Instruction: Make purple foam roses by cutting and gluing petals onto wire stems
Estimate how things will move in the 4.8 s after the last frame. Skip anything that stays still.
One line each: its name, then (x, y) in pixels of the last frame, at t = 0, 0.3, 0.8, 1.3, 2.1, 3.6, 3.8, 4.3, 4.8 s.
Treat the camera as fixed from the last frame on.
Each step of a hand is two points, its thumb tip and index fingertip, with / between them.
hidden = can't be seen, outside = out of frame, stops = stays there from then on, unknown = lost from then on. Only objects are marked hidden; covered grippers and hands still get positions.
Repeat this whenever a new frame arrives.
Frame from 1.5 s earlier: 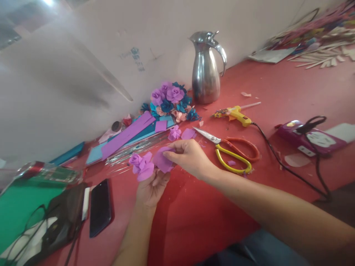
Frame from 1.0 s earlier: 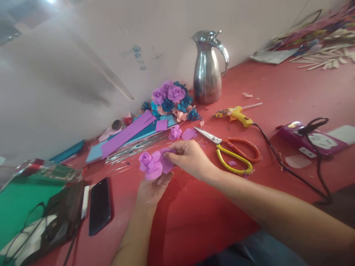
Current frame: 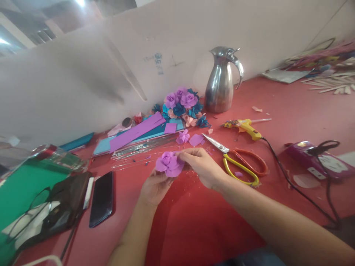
purple foam rose on wire stem: (169, 163) (169, 163) (168, 160) (169, 160) (168, 156) (168, 157) (166, 158) (161, 164) (158, 164)
left hand: (170, 173)/(167, 162) (170, 173)/(166, 161) (168, 168)/(164, 158) (167, 168)/(164, 166) (165, 168)/(162, 166) (162, 169)/(164, 170) (159, 168)/(162, 170) (156, 169)/(155, 164) (157, 165)/(158, 163)
right hand: (176, 155)/(175, 165) (175, 155)/(174, 164) (181, 160)/(176, 160) (179, 159)/(178, 157) (170, 167)/(174, 164) (167, 169)/(171, 164) (167, 170)/(172, 166) (170, 162)/(172, 169) (164, 172)/(166, 171)

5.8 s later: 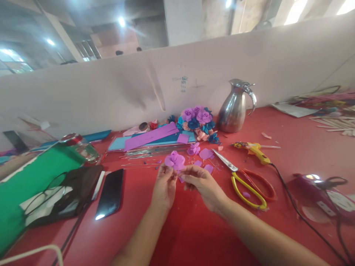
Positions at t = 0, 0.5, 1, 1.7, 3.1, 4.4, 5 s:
purple foam rose on wire stem: (175, 161) (178, 158) (189, 160) (188, 163) (179, 170) (179, 168) (177, 167)
left hand: (174, 168)/(169, 166) (181, 171)/(175, 165) (184, 175)/(183, 168) (183, 174)/(183, 173) (178, 175)/(178, 168) (179, 172)/(179, 170) (178, 173)/(177, 173)
right hand: (181, 176)/(181, 173) (182, 173)/(184, 170) (183, 171)/(184, 175) (187, 174)/(187, 181) (190, 164)/(189, 171) (190, 169)/(188, 175) (184, 175)/(186, 183)

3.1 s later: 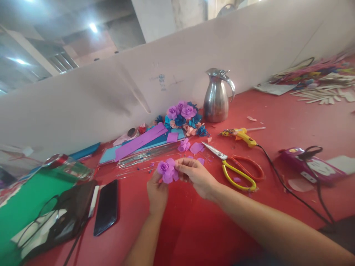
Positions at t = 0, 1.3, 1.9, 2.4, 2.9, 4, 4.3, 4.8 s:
purple foam rose on wire stem: (168, 171) (167, 169) (164, 169) (164, 168) (164, 170) (172, 175) (174, 176) (177, 177)
left hand: (169, 175)/(169, 169) (169, 173)/(169, 171) (168, 174)/(168, 174) (169, 175)/(169, 175) (168, 173)/(168, 175) (174, 176)/(173, 178) (178, 179)/(177, 178) (182, 181)/(180, 181)
right hand: (174, 164)/(176, 170) (175, 169)/(174, 175) (169, 176)/(173, 183) (168, 178)/(171, 186) (176, 177)/(176, 181) (181, 164)/(182, 171) (176, 164)/(179, 169) (180, 161)/(185, 171)

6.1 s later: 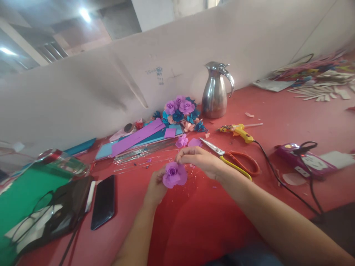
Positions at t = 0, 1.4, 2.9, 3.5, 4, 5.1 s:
purple foam rose on wire stem: (174, 175) (163, 164) (166, 167) (151, 162) (172, 150) (175, 150)
left hand: (178, 178)/(178, 173) (166, 167)/(165, 163) (171, 170)/(173, 170) (154, 165)/(155, 158) (175, 161)/(178, 166) (175, 163)/(180, 166)
right hand: (180, 161)/(181, 164) (179, 165)/(174, 165) (175, 166)/(170, 167) (178, 166)/(172, 168) (171, 163)/(173, 166) (182, 155)/(180, 154)

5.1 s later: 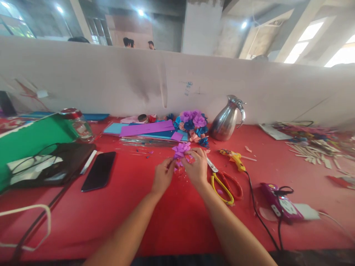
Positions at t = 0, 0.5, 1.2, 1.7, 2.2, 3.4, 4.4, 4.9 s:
purple foam rose on wire stem: (181, 151) (178, 150) (177, 155) (181, 155) (180, 155) (176, 159) stops
left hand: (177, 161)/(179, 165) (175, 159)/(177, 164) (177, 163)/(180, 164) (171, 162)/(170, 160) (173, 160)/(174, 160) (161, 151)/(170, 156) (170, 160)/(169, 162) (168, 158)/(167, 159)
right hand: (185, 157)/(183, 155) (181, 159)/(180, 157) (175, 161)/(173, 161) (180, 163)/(177, 163) (178, 163)/(176, 163) (180, 166)/(174, 165) stops

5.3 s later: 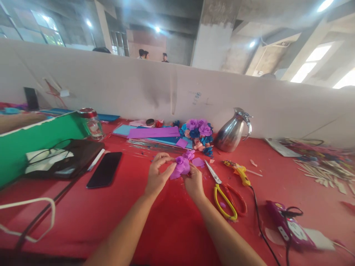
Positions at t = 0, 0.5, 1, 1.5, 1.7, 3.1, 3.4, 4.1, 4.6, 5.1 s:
purple foam rose on wire stem: (182, 165) (181, 166) (179, 166) (179, 168) (179, 168) (177, 161) (171, 157) (179, 162) stops
right hand: (182, 173)/(178, 173) (181, 173)/(176, 172) (181, 173)/(176, 173) (182, 174)/(175, 173) (182, 173)/(175, 172) (191, 164)/(189, 160) (199, 162)/(196, 160) (186, 166)/(183, 166) (187, 167)/(185, 164) (186, 168)/(183, 166)

